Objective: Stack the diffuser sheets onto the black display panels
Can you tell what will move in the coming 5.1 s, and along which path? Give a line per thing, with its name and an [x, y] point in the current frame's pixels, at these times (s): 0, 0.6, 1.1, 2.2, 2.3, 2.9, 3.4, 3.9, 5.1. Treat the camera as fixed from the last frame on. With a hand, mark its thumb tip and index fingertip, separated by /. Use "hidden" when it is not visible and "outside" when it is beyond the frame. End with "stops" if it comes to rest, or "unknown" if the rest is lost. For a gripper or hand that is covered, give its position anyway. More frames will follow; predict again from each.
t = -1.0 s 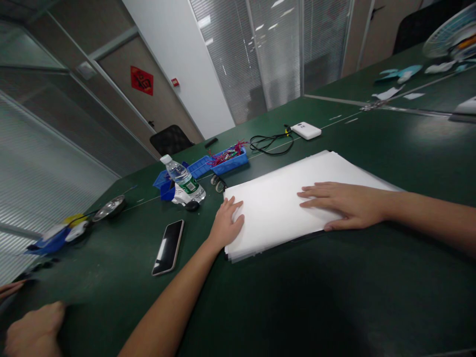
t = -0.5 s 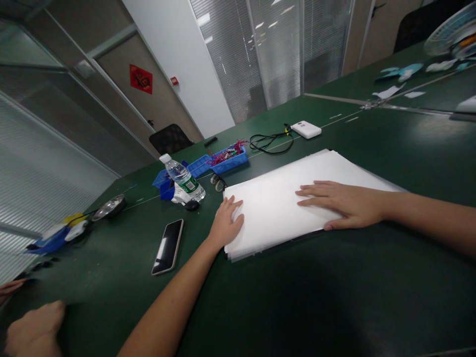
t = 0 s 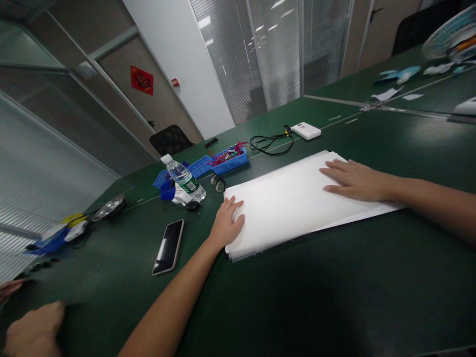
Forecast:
translucent diffuser sheet: [297, 202] [300, 199] [302, 201] [297, 199] [298, 199] [298, 198] [296, 199] [298, 199] [306, 192]
left hand: [241, 216]/[243, 203] [238, 205]/[241, 200] [241, 198]/[239, 187] [242, 255]/[240, 229] [241, 253]/[240, 230] [242, 257]/[238, 233] [235, 255]/[227, 221] [240, 259]/[230, 224] [242, 257]/[233, 222]
right hand: [326, 189]/[317, 171] [327, 163]/[321, 154] [328, 156]/[323, 151] [395, 220]/[366, 195] [393, 214]/[366, 195] [395, 211]/[370, 199] [393, 211]/[368, 183] [394, 210]/[369, 184] [416, 163]/[397, 153]

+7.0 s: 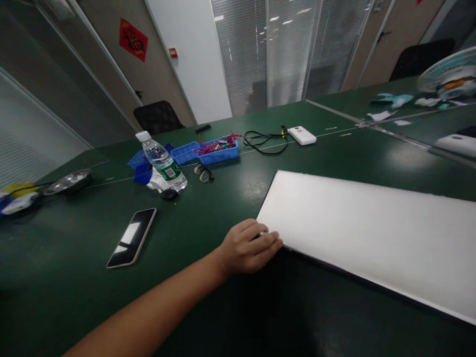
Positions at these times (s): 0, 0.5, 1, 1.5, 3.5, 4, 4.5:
black display panel: hidden [378, 250] [375, 221] [384, 221] [281, 212] [282, 202] [261, 187]
translucent diffuser sheet: [376, 230] [387, 207] [402, 188] [402, 178] [375, 148] [386, 153] [389, 155]
left hand: [278, 246]/[281, 244] [307, 213]/[308, 210] [322, 197]/[328, 191] [323, 192]/[335, 183] [205, 276]/[237, 247] [229, 258]/[234, 218] [223, 231]/[225, 203]

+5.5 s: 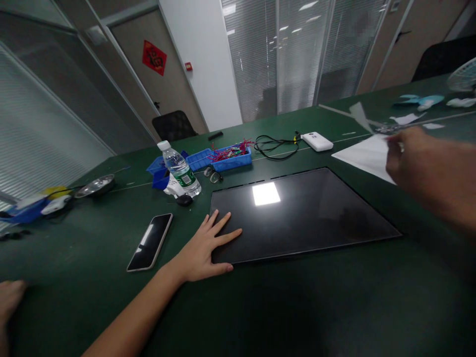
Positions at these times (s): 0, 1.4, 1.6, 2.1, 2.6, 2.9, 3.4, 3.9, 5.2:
translucent diffuser sheet: [383, 134] [296, 215] [292, 214] stops
left hand: [233, 270]/[240, 230] [230, 238]/[233, 221] [226, 235]/[230, 221] [221, 230]/[224, 217] [222, 233]/[227, 220] stops
right hand: [388, 149]/[395, 143] [319, 216]/[308, 211] [342, 189]/[337, 187] [350, 183]/[348, 182] stops

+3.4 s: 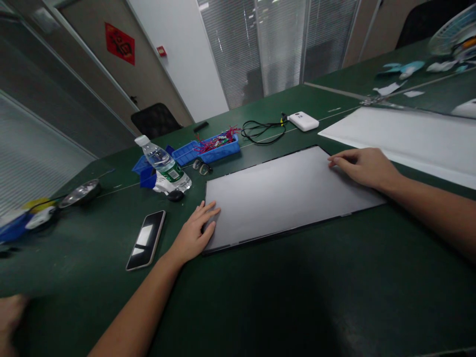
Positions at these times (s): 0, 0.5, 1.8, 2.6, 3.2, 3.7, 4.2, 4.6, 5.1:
translucent diffuser sheet: [409, 139] [409, 139] [409, 139] [409, 139] [409, 140] [386, 138] [323, 176] [318, 183] [306, 189]
right hand: [334, 160]/[330, 163] [334, 161]/[330, 163] [335, 159]/[331, 161] [352, 151]/[375, 138] [363, 147]/[367, 150] [356, 141]/[360, 144] [309, 202]/[305, 204] [318, 174]/[316, 178] [313, 178]/[312, 182]

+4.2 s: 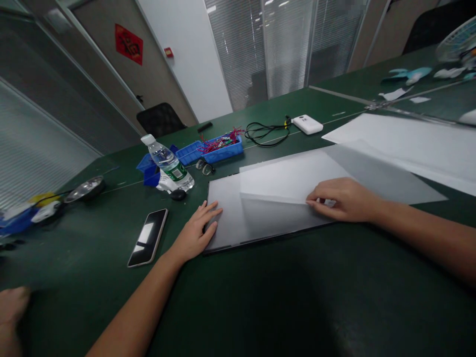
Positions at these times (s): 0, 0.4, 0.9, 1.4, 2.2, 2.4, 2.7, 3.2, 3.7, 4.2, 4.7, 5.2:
translucent diffuser sheet: [327, 180] [321, 187] [309, 192] [295, 198] [285, 196] [286, 192] [284, 193] [283, 196] stops
right hand: [311, 205]/[308, 207] [321, 178]/[319, 181] [316, 182]/[314, 186] [308, 200]/[294, 190] [315, 185]/[312, 182] [312, 190]/[306, 184] [311, 192]/[304, 185] [313, 192]/[307, 187] [313, 192]/[306, 185] [313, 191]/[306, 186] [368, 150]/[377, 136] [384, 149]/[390, 149]

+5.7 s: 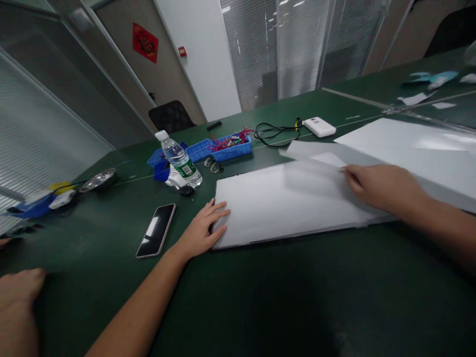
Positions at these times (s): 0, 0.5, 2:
translucent diffuser sheet: [372, 178] [324, 187] [297, 202]
right hand: [346, 175]/[346, 174] [317, 209]/[306, 203] [329, 185]/[324, 181]

